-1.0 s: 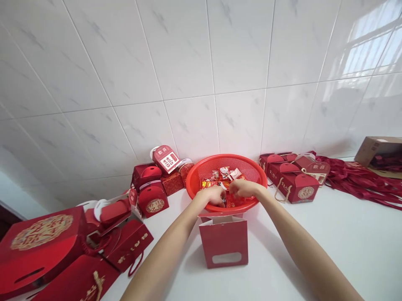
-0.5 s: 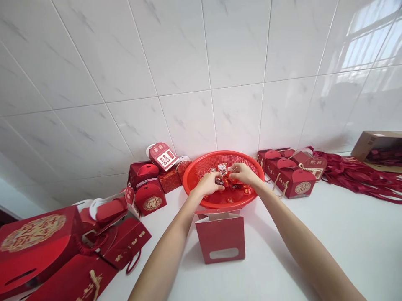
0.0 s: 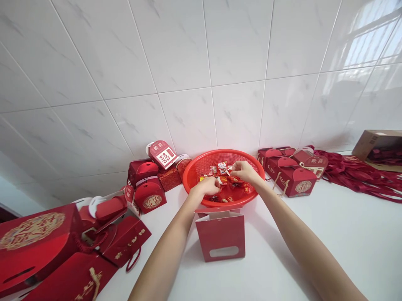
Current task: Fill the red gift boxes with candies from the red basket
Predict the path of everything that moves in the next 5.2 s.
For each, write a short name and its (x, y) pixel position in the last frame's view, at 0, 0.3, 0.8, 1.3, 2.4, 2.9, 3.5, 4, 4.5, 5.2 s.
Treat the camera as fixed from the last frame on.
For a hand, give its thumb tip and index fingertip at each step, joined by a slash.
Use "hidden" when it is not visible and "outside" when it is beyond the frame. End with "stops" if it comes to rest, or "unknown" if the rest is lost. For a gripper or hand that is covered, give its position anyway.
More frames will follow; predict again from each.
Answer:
red plastic basket: (224, 178) (224, 178) (224, 178) (224, 178) (225, 172) (225, 167) (224, 168) (225, 167) (225, 167) (223, 163)
bunch of red and gold wrapped candies: hidden hidden hidden hidden hidden hidden hidden (225, 170) (235, 165) (239, 169)
left hand: (215, 193)/(220, 192) (209, 185)/(217, 182) (215, 191)/(215, 186) (222, 191)/(220, 185) (208, 170)/(209, 164) (210, 168)/(213, 163) (212, 176)/(216, 170) (220, 168)/(219, 167) (219, 183)/(229, 169) (213, 188)/(224, 176)
right hand: (232, 174)/(233, 172) (233, 172)/(234, 171) (234, 172)/(235, 171) (233, 175)/(234, 174) (229, 186)/(226, 188) (232, 179)/(230, 181) (228, 176)/(227, 176) (226, 170)/(230, 172) (235, 164)/(238, 165) (235, 168)/(240, 170)

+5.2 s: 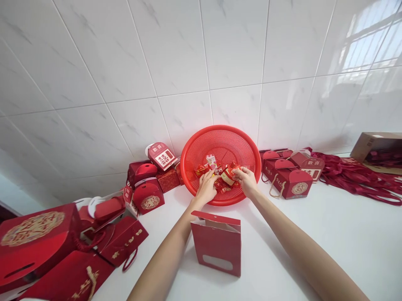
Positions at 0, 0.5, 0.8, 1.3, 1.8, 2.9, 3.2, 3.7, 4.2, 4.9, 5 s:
red plastic basket: (220, 165) (222, 164) (222, 164) (221, 164) (220, 165) (221, 174) (221, 175) stops
bunch of red and gold wrapped candies: (236, 171) (236, 168) (243, 163) (246, 159) (246, 160) (245, 159) (244, 160) (238, 165) (234, 166) (227, 175) (227, 175)
left hand: (211, 189)/(222, 177) (205, 176)/(211, 169) (214, 174)/(218, 168) (224, 178)/(230, 176) (223, 174)/(229, 170) (233, 183)/(241, 175) (233, 185)/(237, 182) (223, 167)/(223, 163) (222, 167)/(221, 158) (227, 170)/(228, 171) (226, 170)/(228, 171)
right hand: (232, 170)/(237, 172) (233, 167)/(238, 168) (242, 159)/(245, 161) (244, 156)/(248, 158) (244, 156)/(247, 157) (245, 156)/(246, 157) (244, 157)/(246, 159) (236, 161)/(240, 165) (230, 168)/(236, 166) (230, 176)/(230, 171) (230, 176)/(230, 171)

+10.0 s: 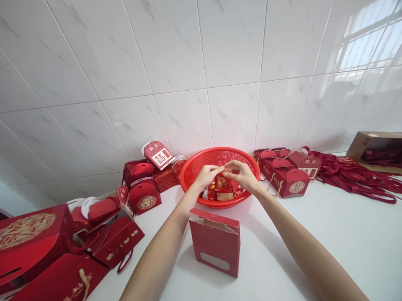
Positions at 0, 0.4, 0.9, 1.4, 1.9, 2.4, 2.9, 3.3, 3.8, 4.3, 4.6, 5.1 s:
bunch of red and gold wrapped candies: (222, 178) (222, 178) (223, 178) (223, 177) (223, 177) (223, 176) (223, 175) (223, 175) (226, 170) (231, 172) (231, 171) (229, 168)
left hand: (228, 167)/(224, 175) (228, 168)/(223, 176) (227, 167)/(221, 177) (228, 167)/(221, 177) (227, 166)/(220, 176) (227, 166)/(222, 175) (227, 165)/(222, 174) (227, 165)/(222, 174) (221, 169)/(223, 160) (211, 188)/(210, 186) (216, 188)/(210, 185) (215, 192)/(211, 187)
right hand: (222, 174)/(224, 170) (222, 174)/(224, 169) (221, 176)/(224, 169) (222, 176)/(224, 169) (264, 180)/(259, 176) (249, 180)/(249, 173) (224, 173)/(224, 168) (224, 172)/(224, 169) (226, 170)/(229, 169) (231, 175)/(231, 173) (233, 175)/(230, 173) (233, 171)/(230, 168)

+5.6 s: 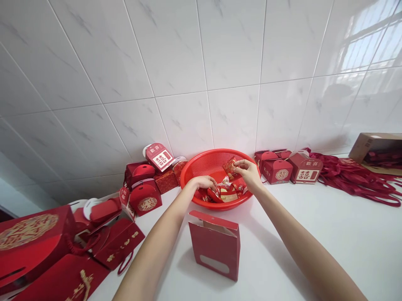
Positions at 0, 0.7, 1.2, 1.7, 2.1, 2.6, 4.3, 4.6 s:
left hand: (216, 193)/(218, 189) (221, 171)/(218, 161) (218, 161)/(215, 163) (216, 159)/(218, 163) (217, 165)/(218, 160) (221, 169)/(221, 161) (219, 207)/(214, 199) (223, 205)/(229, 193)
right hand: (233, 169)/(235, 166) (237, 166)/(237, 163) (239, 164)/(245, 164) (238, 164)/(241, 163) (237, 165)/(239, 164) (231, 166)/(235, 164) (228, 168)/(231, 166) (228, 168)/(231, 166)

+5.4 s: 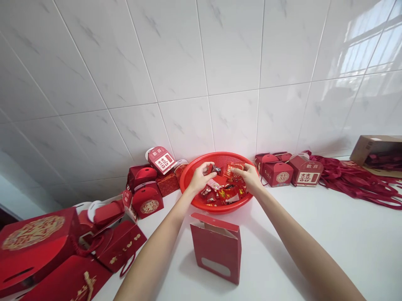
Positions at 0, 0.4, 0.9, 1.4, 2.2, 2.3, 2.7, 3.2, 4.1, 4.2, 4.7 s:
dark wrapped candy: (216, 171) (216, 176) hidden hidden (224, 203) (224, 203) (218, 173) (220, 172) hidden hidden hidden
left hand: (216, 174)/(215, 164) (214, 176)/(216, 174) (224, 210)/(228, 199) unknown

